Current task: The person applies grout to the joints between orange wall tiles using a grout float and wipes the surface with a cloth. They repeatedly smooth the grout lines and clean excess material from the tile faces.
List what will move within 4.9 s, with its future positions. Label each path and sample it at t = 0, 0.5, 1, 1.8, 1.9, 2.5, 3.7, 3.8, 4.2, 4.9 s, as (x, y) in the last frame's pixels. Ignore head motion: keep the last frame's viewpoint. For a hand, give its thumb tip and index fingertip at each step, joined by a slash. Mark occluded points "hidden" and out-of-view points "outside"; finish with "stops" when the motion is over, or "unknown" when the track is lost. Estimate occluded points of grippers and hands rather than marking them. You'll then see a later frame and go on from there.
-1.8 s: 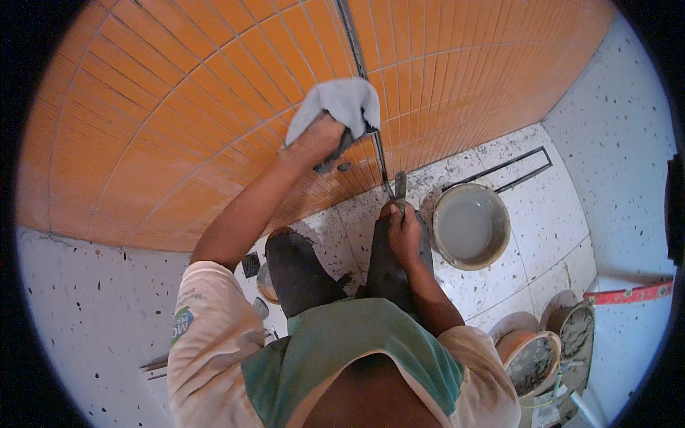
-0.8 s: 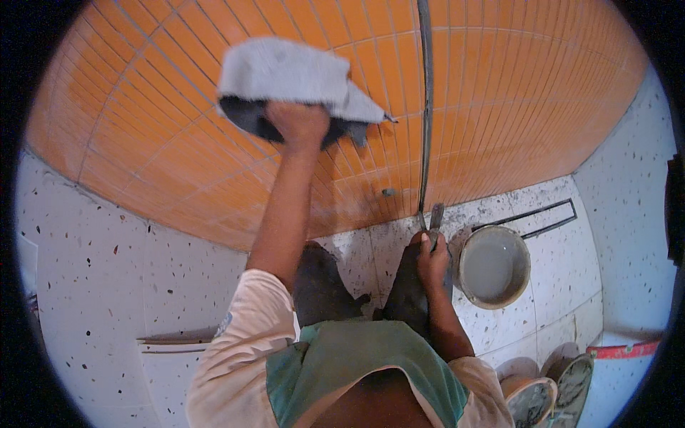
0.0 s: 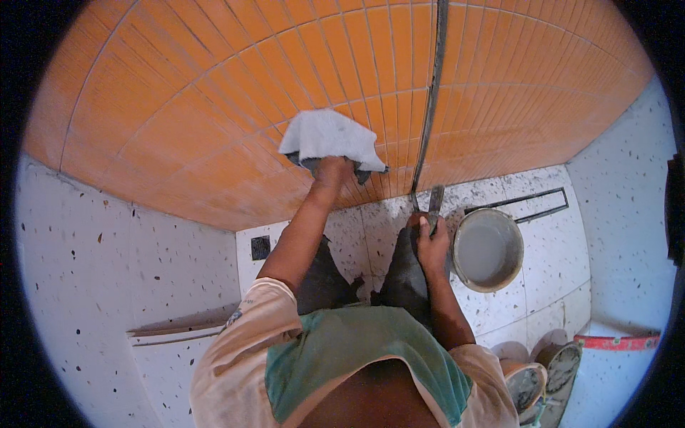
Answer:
grey wiping cloth: (330, 141) (309, 113) (310, 124) (335, 158) (337, 162) (331, 128) (308, 72) (305, 66) (341, 178) hidden
green-handled putty knife: (435, 209) (437, 211) (440, 209) (438, 214) (438, 213) (440, 214) (442, 213) (441, 212) (441, 218) (454, 227)
left hand: (354, 150)/(353, 137) (323, 118)/(305, 106) (348, 120)/(339, 109) (368, 168)/(362, 156) (369, 170)/(363, 158) (382, 151)/(374, 132) unknown
right hand: (425, 220)/(430, 221) (428, 222)/(432, 221) (429, 221)/(434, 221) (427, 228)/(432, 230) (427, 227)/(433, 230) (430, 227)/(437, 228) (433, 225)/(440, 225) (434, 225)/(441, 229) (432, 229)/(439, 236) (445, 239)/(451, 243)

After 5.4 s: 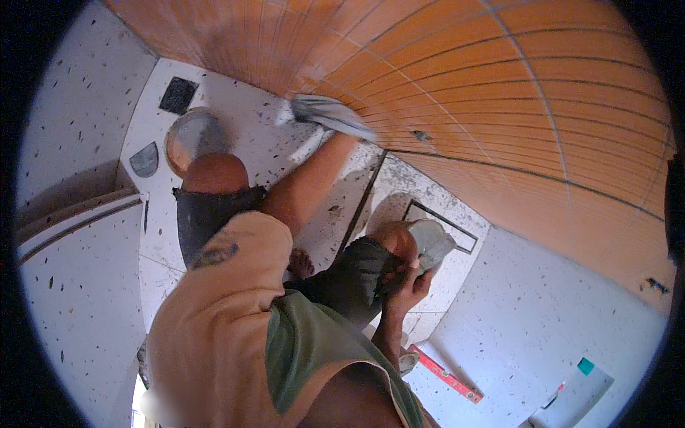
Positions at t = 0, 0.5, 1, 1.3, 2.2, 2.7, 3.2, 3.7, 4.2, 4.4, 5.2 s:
grey wiping cloth: hidden hidden hidden hidden (365, 97) (457, 100) (401, 101) (339, 172) (333, 106) (337, 104) (331, 100)
green-handled putty knife: (426, 260) (422, 273) (490, 231) (481, 238) (469, 312) (466, 320) (465, 322) (445, 200) (387, 165) stops
right hand: (416, 261)/(412, 262) (414, 274)/(413, 270) (494, 227)/(494, 219) (486, 233)/(485, 226) (480, 311)/(479, 298) (480, 318)/(475, 312) (478, 319)/(473, 313) (438, 199)/(435, 193) (405, 165)/(394, 158) stops

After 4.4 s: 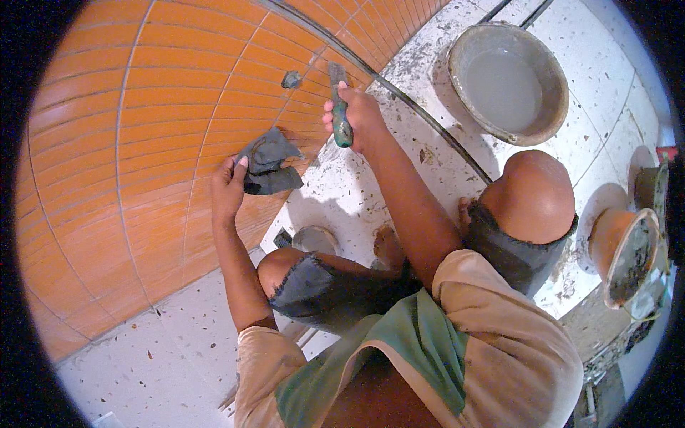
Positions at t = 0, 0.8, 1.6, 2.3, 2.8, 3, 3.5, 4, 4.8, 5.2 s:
grey wiping cloth: (270, 163) (270, 164) (271, 164) (271, 163) (282, 208) (283, 195) (282, 196) (282, 194) stops
green-handled putty knife: (339, 104) (340, 106) (330, 90) (316, 102) (317, 132) (303, 124) (316, 128) (301, 122) (323, 115) (325, 114)
left hand: (244, 158)/(248, 158) (242, 159)/(247, 159) (244, 158)/(248, 157) (244, 158)/(250, 158) (270, 184)/(270, 189) (271, 183)/(271, 189) (271, 187)/(270, 190) (271, 184)/(271, 187) stops
right hand: (339, 84)/(335, 94) (341, 85)/(337, 91) (323, 93)/(330, 89) (309, 109)/(320, 90) (306, 130)/(310, 134) (301, 137)/(308, 134) (310, 144)/(314, 128) (302, 139)/(307, 123) (319, 128)/(324, 114) (325, 128)/(330, 115)

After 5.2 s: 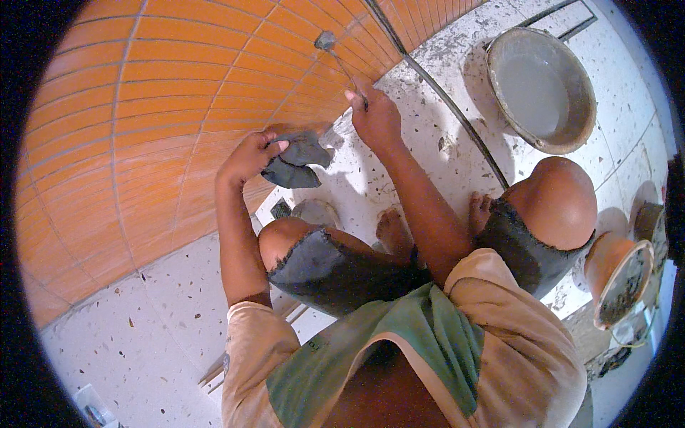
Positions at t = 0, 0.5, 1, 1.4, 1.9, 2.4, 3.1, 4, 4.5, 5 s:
green-handled putty knife: (352, 83) (334, 101) (348, 107) (332, 100) (328, 93) (341, 90) (349, 92) (339, 92) (355, 94) (341, 86)
right hand: (351, 99)/(356, 86) (331, 116)/(337, 102) (345, 114)/(350, 100) (330, 113)/(335, 97) (329, 108)/(335, 91) (339, 104)/(345, 89) (345, 105)/(353, 92) (336, 106)/(343, 91) (349, 107)/(356, 94) (338, 101)/(346, 87)

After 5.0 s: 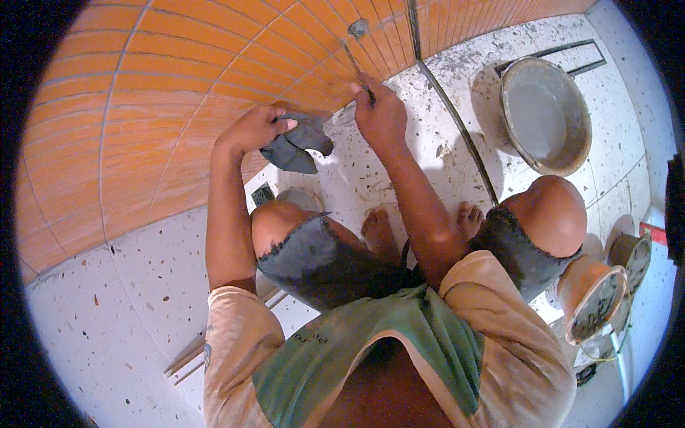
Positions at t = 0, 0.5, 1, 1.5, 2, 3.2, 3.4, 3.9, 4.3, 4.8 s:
grey wiping cloth: (296, 141) (296, 147) (296, 146) (294, 148) (294, 149) (288, 156) (288, 156) (282, 158) stops
green-handled putty knife: (361, 76) (339, 93) (346, 110) (325, 97) (332, 106) (325, 110) (323, 109) (330, 119) (317, 116) (331, 124)
left hand: (296, 126)/(287, 131) (293, 133)/(291, 131) (296, 131)/(297, 126) (293, 135)/(294, 129) (293, 134)/(291, 133) (287, 141)/(280, 143) (288, 141)/(280, 141) (282, 141)/(276, 140) stops
right hand: (355, 90)/(365, 78) (333, 104)/(340, 90) (336, 112)/(344, 96) (324, 111)/(330, 97) (328, 121)/(334, 104) (321, 123)/(325, 107) (321, 122)/(323, 105) (328, 132)/(331, 117) (315, 128)/(316, 112) (329, 134)/(333, 122)

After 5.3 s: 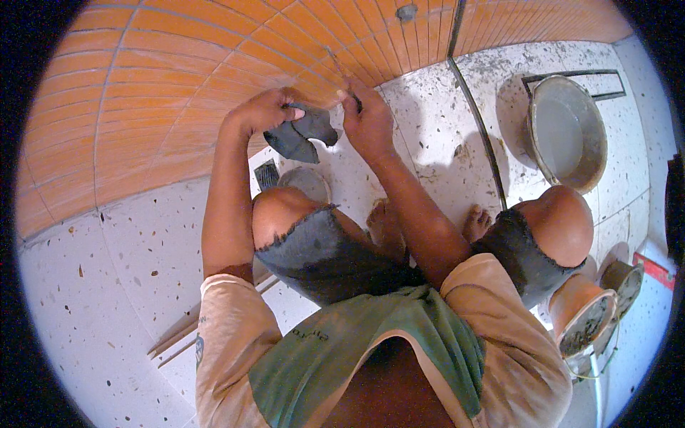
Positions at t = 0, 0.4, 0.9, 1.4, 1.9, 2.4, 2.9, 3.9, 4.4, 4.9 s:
grey wiping cloth: (299, 132) (299, 133) (298, 135) (299, 134) (310, 130) (323, 101) (419, 35) (377, 61) (420, 57) (427, 26)
green-handled putty knife: (347, 81) (340, 97) (330, 85) (342, 108) (380, 97) (280, 85) (156, 106) (160, 105) (169, 105) (163, 103)
left hand: (302, 117)/(301, 109) (304, 118)/(301, 113) (300, 120)/(299, 114) (298, 123)/(295, 116) (313, 112)/(313, 109) (303, 78)/(314, 80) (152, 83)/(174, 69) (147, 83)/(164, 80) (157, 83)/(173, 81) (151, 83)/(167, 83)
right hand: (344, 97)/(350, 80) (334, 110)/(341, 94) (330, 101)/(335, 85) (340, 121)/(343, 105) (369, 110)/(378, 97) (331, 98)/(355, 74) (418, 32)/(418, 35) (355, 57)/(354, 61) (408, 35)/(392, 35) (404, 17)/(403, 21)

